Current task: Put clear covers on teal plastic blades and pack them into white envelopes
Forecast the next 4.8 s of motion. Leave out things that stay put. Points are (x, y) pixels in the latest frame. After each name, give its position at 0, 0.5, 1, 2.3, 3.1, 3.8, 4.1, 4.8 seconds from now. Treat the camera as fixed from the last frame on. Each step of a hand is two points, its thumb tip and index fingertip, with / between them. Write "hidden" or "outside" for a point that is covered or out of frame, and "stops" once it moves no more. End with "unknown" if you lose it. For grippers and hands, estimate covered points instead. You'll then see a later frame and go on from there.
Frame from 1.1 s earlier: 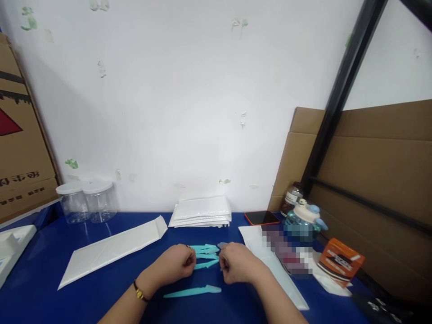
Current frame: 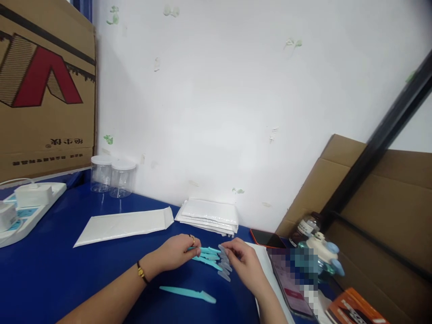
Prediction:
teal plastic blade: (204, 250) (204, 252) (198, 282) (193, 285) stops
teal plastic blade: hidden hidden hidden (205, 257) (197, 277) stops
teal plastic blade: hidden hidden hidden hidden (203, 261) (204, 262) (204, 262) (198, 274)
clear blade cover: (222, 248) (215, 255) (214, 288) (214, 292) stops
clear blade cover: hidden hidden (223, 265) (222, 264) (216, 282) (216, 282) (216, 282) hidden
clear blade cover: hidden hidden hidden hidden (220, 267) (215, 265) (215, 265) (217, 282)
left hand: (202, 249)/(195, 258) (203, 252)/(196, 260) (194, 279)/(196, 276) (195, 254)/(197, 256) (192, 259)/(194, 257) (194, 254)/(192, 259) (196, 255)/(193, 259) (193, 252)/(193, 249)
right hand: (226, 248)/(220, 249) (221, 253)/(215, 255) (228, 272)/(225, 274) (228, 265)/(225, 267) (227, 272)/(224, 269) (224, 269)/(221, 268) (221, 271)/(219, 270) (230, 270)/(228, 268)

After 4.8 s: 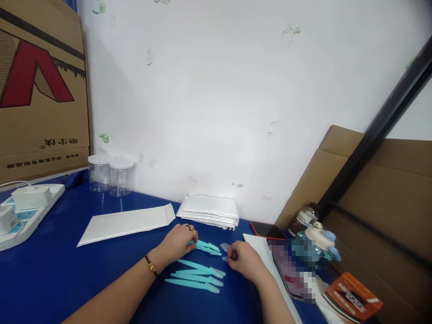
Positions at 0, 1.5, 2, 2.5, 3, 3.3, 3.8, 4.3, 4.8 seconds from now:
teal plastic blade: (205, 248) (205, 255) (205, 276) stops
clear blade cover: (225, 258) (216, 257) (221, 293) (221, 293) (221, 293) (221, 293) (221, 293) (221, 293) hidden
clear blade cover: hidden hidden (227, 255) (225, 258) (227, 258) (226, 257) (226, 256) (227, 256) (221, 266)
left hand: (196, 246)/(196, 243) (199, 248)/(199, 252) (199, 257)/(199, 255) (197, 248)/(195, 254) (198, 246)/(195, 251) (198, 246)/(195, 251) (199, 247)/(196, 252) (198, 245)/(196, 251) (198, 253)/(195, 260)
right hand: (232, 261)/(230, 260) (223, 259)/(219, 261) (235, 258)/(231, 256) (232, 262)/(230, 261) (232, 262)/(230, 261) (231, 261)/(230, 260) (231, 259)/(230, 259) (232, 260)/(231, 260) (227, 261)/(225, 261)

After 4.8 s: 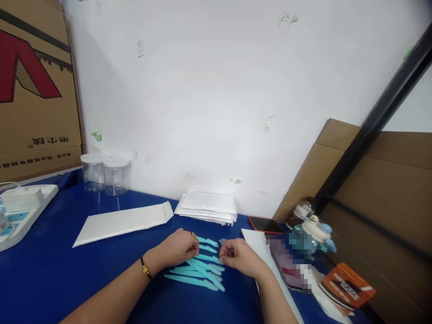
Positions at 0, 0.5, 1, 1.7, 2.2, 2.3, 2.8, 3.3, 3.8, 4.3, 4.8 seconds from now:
teal plastic blade: hidden (204, 249) (205, 248) (207, 236) (208, 247) (209, 253) (202, 256) stops
clear blade cover: hidden (230, 246) (224, 245) (222, 235) (216, 247) (216, 253) (219, 259) (219, 259) (219, 259) hidden hidden
clear blade cover: hidden hidden hidden hidden hidden hidden (225, 245) (221, 245) (219, 247) (217, 251) (217, 251)
left hand: (197, 250)/(194, 257) (195, 247)/(195, 246) (195, 241)/(192, 245) (202, 238)/(200, 248) (204, 249)/(196, 257) (202, 252)/(200, 257) (194, 242)/(194, 242) (194, 240)/(193, 243) (194, 241)/(194, 242) (196, 248)/(196, 250) (194, 239)/(194, 239)
right hand: (225, 257)/(223, 256) (236, 248)/(234, 246) (231, 246)/(229, 247) (228, 236)/(226, 240) (221, 249)/(218, 252) (222, 253)/(218, 256) (231, 248)/(228, 248) (227, 248)/(227, 248) (226, 249)/(224, 249) (223, 249)/(221, 250) (230, 244)/(227, 245)

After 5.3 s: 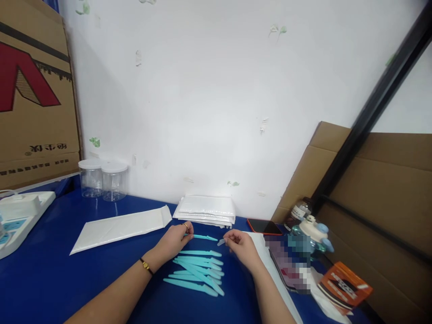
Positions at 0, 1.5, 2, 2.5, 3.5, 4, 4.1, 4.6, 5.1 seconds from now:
long white padded envelope: (121, 228) (121, 228) (121, 228) (121, 228) (121, 228) (123, 230) (122, 231) (142, 236) (197, 246)
bunch of capped teal blades: hidden hidden (205, 268) (209, 260) (231, 240) (223, 249) (227, 245) (243, 237) (258, 246)
left hand: (192, 235)/(191, 237) (195, 240)/(193, 241) (195, 289)/(206, 249) (196, 263)/(202, 254) (212, 261)/(211, 225) (148, 237)/(149, 206) (148, 238)/(150, 207) (162, 239)/(169, 223) (206, 261)/(215, 232)
right hand: (226, 241)/(225, 241) (221, 245)/(219, 247) (222, 244)/(220, 244) (223, 237)/(221, 238) (219, 230)/(215, 236) (215, 235)/(214, 248) (220, 232)/(217, 245) (240, 222)/(235, 230) (253, 233)/(245, 239)

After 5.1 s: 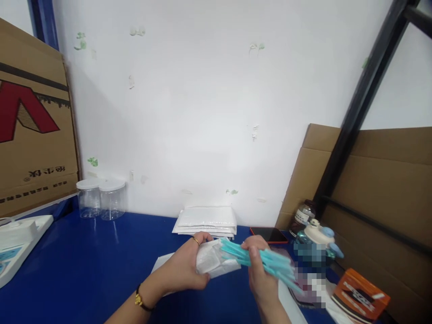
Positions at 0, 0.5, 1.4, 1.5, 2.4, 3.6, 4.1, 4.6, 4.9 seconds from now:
long white padded envelope: (192, 264) (179, 256) (184, 281) (185, 273) (157, 282) (177, 290) (217, 291) (271, 284) (268, 282)
bunch of capped teal blades: (258, 259) (229, 229) (228, 202) (229, 204) hidden hidden hidden hidden hidden
left hand: (206, 279)/(214, 246) (206, 260)/(206, 230) (184, 293)/(225, 270) (184, 296)/(223, 266) (181, 293)/(218, 280) (200, 233)/(195, 223) (215, 251)/(214, 237) (209, 260)/(208, 248) (208, 262)/(208, 251)
right hand: (252, 245)/(244, 251) (216, 222)/(215, 219) (215, 208)/(215, 213) (216, 212)/(214, 213) (218, 224)/(217, 205) (218, 239)/(222, 228) (227, 222)/(219, 248) (248, 224)/(259, 233) (248, 225)/(252, 236)

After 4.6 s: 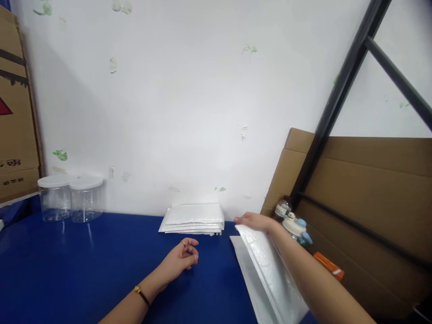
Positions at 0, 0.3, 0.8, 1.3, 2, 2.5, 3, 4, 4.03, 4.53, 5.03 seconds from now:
long white padded envelope: (271, 273) (259, 271) (255, 278) stops
white padded envelope: hidden hidden hidden (192, 235) (169, 239) (148, 231) (141, 228) (169, 220) (170, 220) (153, 228) (123, 235)
white padded envelope: (193, 215) (193, 215) (193, 215) (194, 209) (201, 219) stops
white padded envelope: hidden hidden hidden hidden (202, 270) (186, 248) (189, 228) (207, 213) stops
bunch of teal blades: hidden hidden hidden hidden hidden hidden hidden (193, 255) (194, 255) (196, 250) (195, 267)
left hand: (199, 257)/(198, 245) (198, 259)/(197, 249) (197, 260)/(198, 250) (173, 226)/(155, 209) (140, 220)/(154, 211) (117, 219)/(134, 210) (106, 220)/(124, 209) (171, 212)/(176, 203) (174, 211)/(179, 203) (150, 219)/(155, 212) (123, 221)/(129, 215)
right hand: (236, 220)/(246, 228) (235, 221)/(238, 231) (236, 234)/(233, 220) (217, 211)/(212, 210) (202, 243)/(201, 236) (207, 257)/(199, 247) (216, 205)/(213, 203) (202, 239)/(187, 242) (202, 238)/(189, 242) (206, 233)/(202, 245) (213, 239)/(212, 249)

